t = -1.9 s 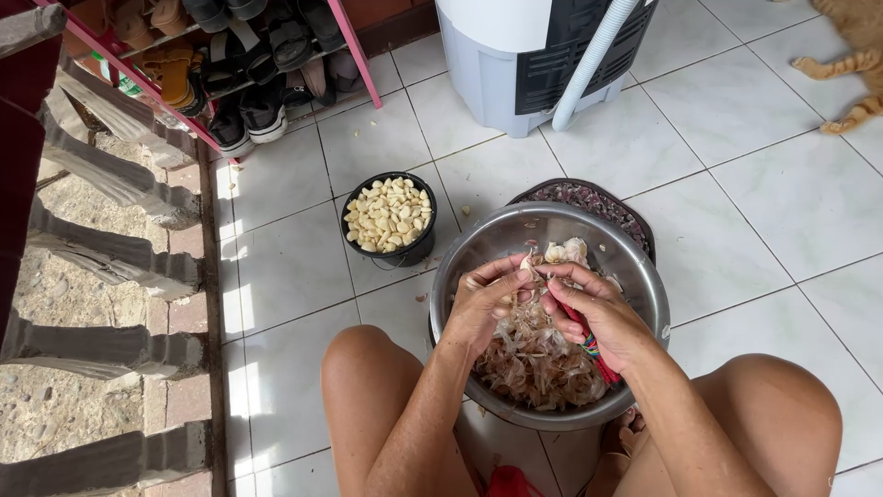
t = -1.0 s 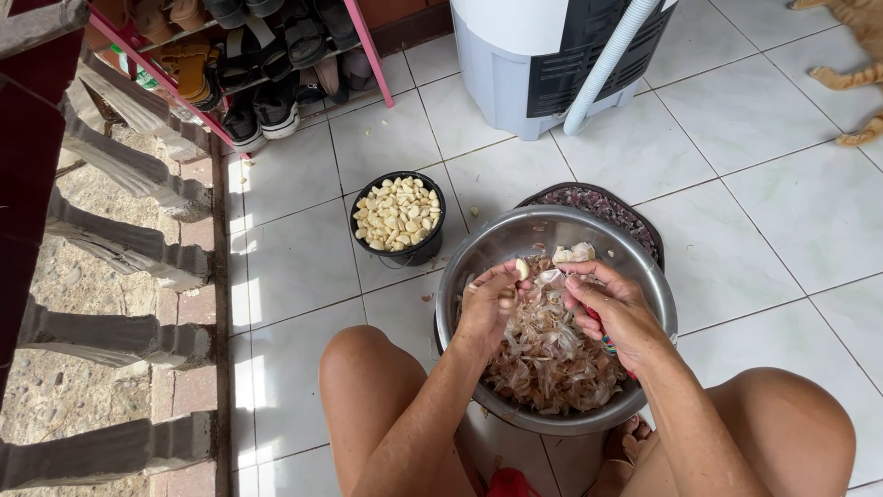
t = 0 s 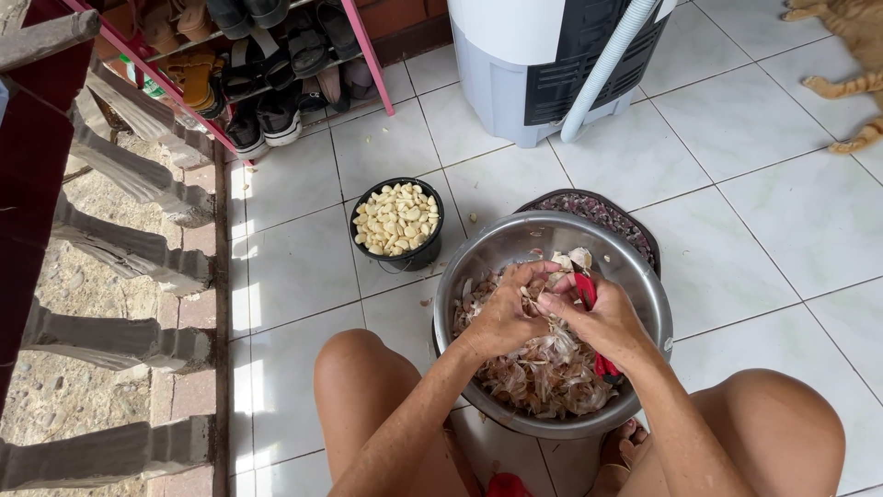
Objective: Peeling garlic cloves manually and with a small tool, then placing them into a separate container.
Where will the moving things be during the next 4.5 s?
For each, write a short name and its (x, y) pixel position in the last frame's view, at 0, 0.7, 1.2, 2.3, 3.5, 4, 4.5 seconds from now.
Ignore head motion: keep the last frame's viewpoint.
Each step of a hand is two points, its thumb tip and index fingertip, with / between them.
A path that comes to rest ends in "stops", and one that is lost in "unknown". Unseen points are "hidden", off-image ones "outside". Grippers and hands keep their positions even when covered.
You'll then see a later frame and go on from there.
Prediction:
red utility cutter: (595, 322) (563, 333) (570, 330) (561, 293) (585, 351) hidden hidden
partial garlic bulb with stem: (535, 294) (506, 281) (503, 289) (511, 298) (494, 300) (492, 295) (500, 304)
garlic clove: hidden (536, 289) (537, 274) (538, 284) (525, 278) (529, 279) (521, 272)
left hand: (543, 327)/(555, 265) (518, 302)/(502, 266) (555, 280)/(547, 271) (543, 295)/(539, 288) (527, 286)/(521, 273) (534, 293)/(524, 279) (521, 277)/(523, 271)
right hand: (545, 298)/(554, 291) (545, 284)/(537, 288) (551, 283)/(548, 275) (546, 294)/(539, 277) (548, 298)/(534, 283) (560, 294)/(553, 270) (569, 296)/(561, 286)

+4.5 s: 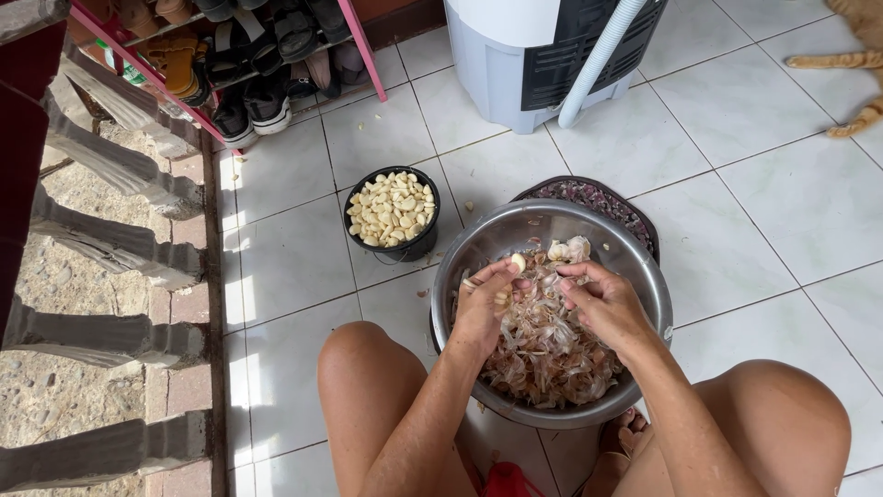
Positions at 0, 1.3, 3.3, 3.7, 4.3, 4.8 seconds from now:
red utility cutter: hidden (583, 313) hidden hidden (810, 336) (648, 288)
small black bucket: (392, 213) (392, 213) (515, 126) (819, 183) (830, 302) (830, 302)
partial garlic bulb with stem: (497, 294) (513, 268) (469, 181) (703, 253) (822, 311) (586, 229)
garlic clove: hidden (546, 273) hidden hidden (717, 322) (632, 215)
left hand: (518, 267)/(519, 260) (532, 274)/(521, 250) (482, 170)/(472, 168) (718, 250)/(706, 232) (880, 293)/(839, 282) (641, 221)/(633, 216)

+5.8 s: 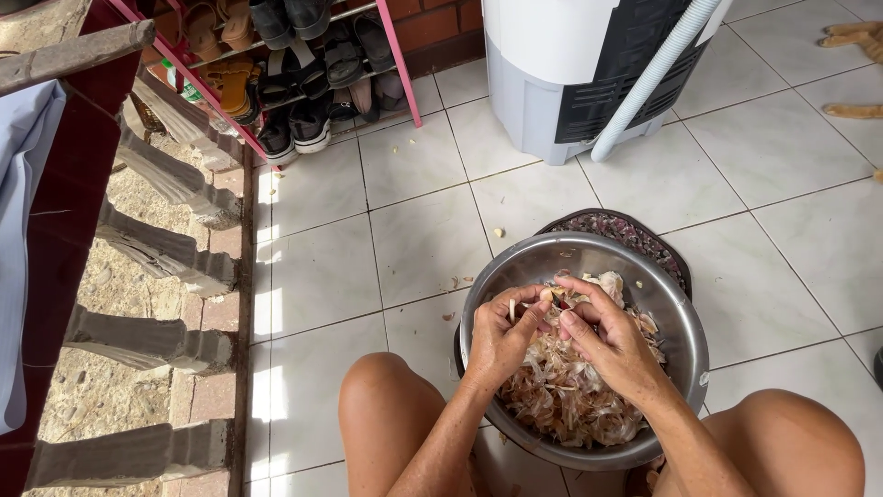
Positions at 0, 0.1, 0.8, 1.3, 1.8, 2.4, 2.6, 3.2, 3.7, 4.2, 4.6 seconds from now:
red utility cutter: hidden hidden (611, 365) (602, 363) (603, 363) (605, 362) (606, 365) (607, 355) (638, 300) (699, 277) (539, 229)
steel bowl of garlic skins: (584, 351) (584, 351) (584, 351) (584, 351) (584, 351) (584, 351) (584, 351) (584, 351) (584, 351) (586, 351) (595, 331)
partial garlic bulb with stem: (516, 311) (518, 311) (525, 315) (527, 334) (520, 328) (517, 315) (518, 311) (522, 335) hidden hidden hidden
left hand: (547, 300)/(550, 291) (548, 301)/(549, 290) (557, 312)/(563, 297) (556, 313)/(557, 299) (544, 299)/(536, 283) (555, 306)/(543, 286) (563, 315)/(546, 291) (547, 304)/(549, 288) (442, 306)/(448, 303) (448, 372)/(449, 379) (450, 379)/(450, 381)
right hand: (567, 316)/(557, 279) (569, 317)/(559, 283) (583, 310)/(566, 296) (583, 308)/(566, 299) (567, 319)/(558, 295) (574, 314)/(556, 296) (576, 311)/(560, 297) (584, 302)/(569, 296) (613, 301)/(644, 305) (672, 269)/(690, 277) (517, 232)/(512, 227)

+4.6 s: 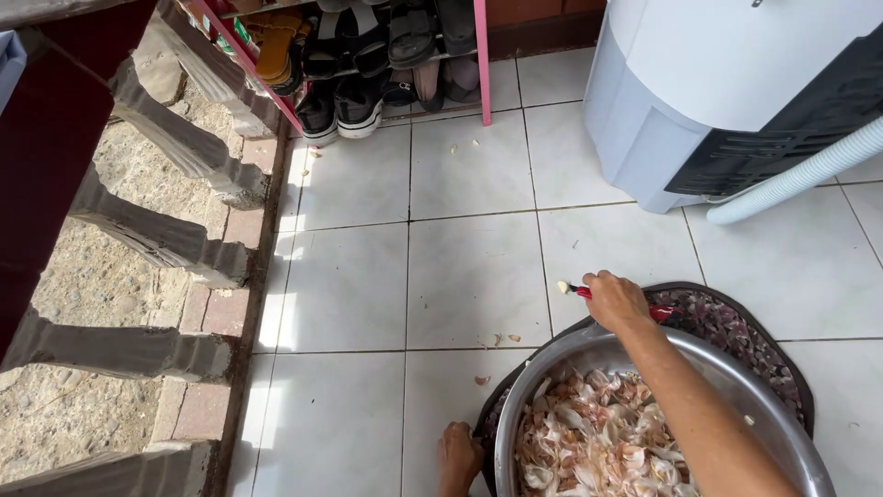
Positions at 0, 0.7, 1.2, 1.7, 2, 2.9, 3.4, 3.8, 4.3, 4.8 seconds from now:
red utility cutter: (621, 301) (592, 266) (772, 477) outside outside (584, 466) outside outside outside (587, 482)
steel bowl of garlic skins: (660, 435) (593, 410) (542, 464) stops
dark speckled mat: (717, 322) (663, 306) (651, 340) stops
partial garlic bulb with stem: hidden hidden hidden outside outside (493, 442) (502, 461) (460, 419) (470, 429) (509, 449)
peeled garlic clove: (561, 286) (608, 336) (690, 425) outside (537, 496) (560, 479) (569, 470) outside outside outside
left hand: (470, 442)/(470, 443) (428, 403)/(432, 402) (367, 391)/(367, 405) outside outside/(505, 447) (475, 436)/(484, 408) (512, 481)/(504, 446) (440, 413)/(467, 430) (452, 419)/(476, 442) (504, 448)/(507, 441)
right hand: (592, 298)/(586, 287) (563, 270)/(557, 249) (706, 413)/(674, 391) outside (541, 457)/(531, 442) (528, 462)/(540, 443) (570, 441)/(562, 437) outside/(470, 473) outside/(489, 481) (536, 470)/(545, 441)

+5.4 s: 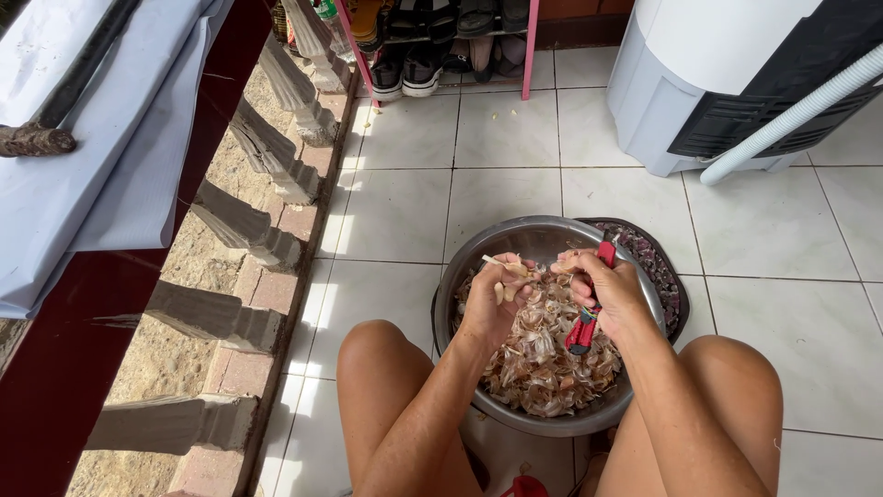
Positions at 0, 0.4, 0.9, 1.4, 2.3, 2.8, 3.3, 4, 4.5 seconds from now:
red utility cutter: (592, 297) (571, 307) (560, 283) (581, 275) (546, 280) (547, 281) (570, 318) (590, 306) (579, 311)
partial garlic bulb with stem: (515, 272) (513, 284) (504, 283) (510, 285) (510, 285) (518, 289) (508, 289) stops
garlic clove: (563, 265) (544, 261) (533, 262) (541, 267) (526, 264) (527, 262) (531, 269) (523, 257) (533, 265)
left hand: (520, 275)/(519, 262) (547, 276)/(538, 264) (535, 268)/(531, 264) (540, 275)/(545, 268) (528, 275)/(531, 268) (526, 277)/(526, 266) (534, 275)/(535, 267) (521, 269)/(524, 259) (531, 275)/(530, 266)
right hand: (569, 264)/(563, 257) (549, 270)/(547, 264) (548, 286)/(542, 282) (549, 272)/(549, 263) (540, 283)/(532, 257) (538, 280)/(532, 257) (555, 271)/(541, 262) (569, 265)/(561, 250) (559, 269)/(546, 261)

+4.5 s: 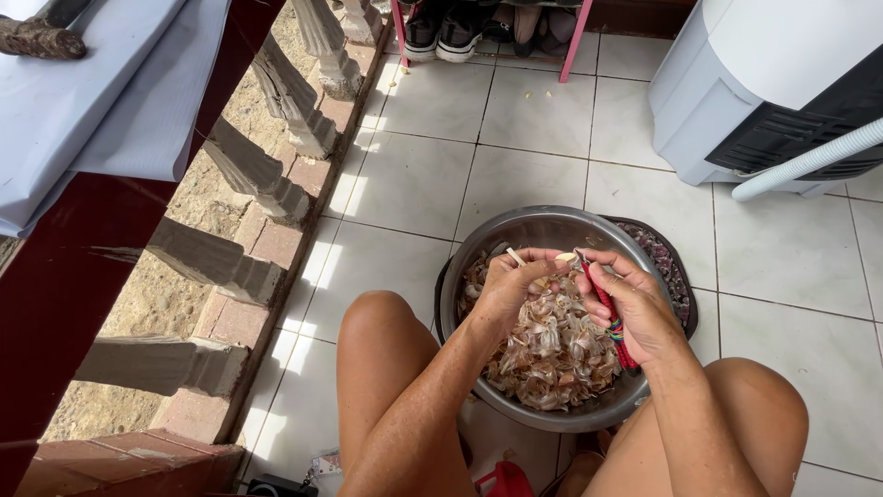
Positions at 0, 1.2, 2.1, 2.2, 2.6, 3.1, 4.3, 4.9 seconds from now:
red utility cutter: (608, 312) (580, 290) (613, 283) (605, 283) (616, 301) (614, 305) (832, 382) (786, 319)
small black bucket: hidden hidden hidden hidden hidden hidden (830, 355) (791, 299)
partial garlic bulb with stem: (533, 280) (544, 281) (581, 256) (575, 259) (574, 272) (568, 271) (531, 256) (478, 242)
peeled garlic clove: hidden hidden (541, 296) hidden hidden hidden (514, 299) (469, 285)
left hand: (563, 267)/(562, 257) (556, 266)/(563, 258) (566, 251)/(575, 257) (571, 261)/(573, 257) (577, 284)/(577, 252) (573, 282)/(571, 259) (522, 245)/(537, 256) (467, 233)/(488, 247)
right hand: (594, 265)/(580, 254) (546, 294)/(565, 268) (574, 270)/(602, 254) (570, 276)/(596, 255) (589, 264)/(589, 254) (587, 264)/(586, 260) (808, 374)/outside (780, 326)/(794, 315)

